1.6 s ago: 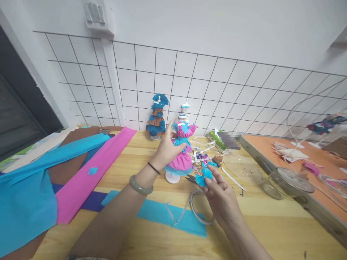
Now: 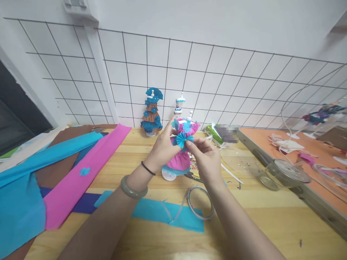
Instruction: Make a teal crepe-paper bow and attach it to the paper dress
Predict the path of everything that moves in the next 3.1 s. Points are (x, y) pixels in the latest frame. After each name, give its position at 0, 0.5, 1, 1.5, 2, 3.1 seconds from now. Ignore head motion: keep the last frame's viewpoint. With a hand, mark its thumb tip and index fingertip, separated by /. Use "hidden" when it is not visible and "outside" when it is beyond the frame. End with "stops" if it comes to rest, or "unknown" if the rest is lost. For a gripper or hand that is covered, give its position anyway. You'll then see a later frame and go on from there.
left hand: (186, 143)/(180, 117) (185, 143)/(185, 126) (189, 148)/(189, 130) (186, 141)/(185, 130) (186, 141)/(185, 129) (186, 141)/(187, 135)

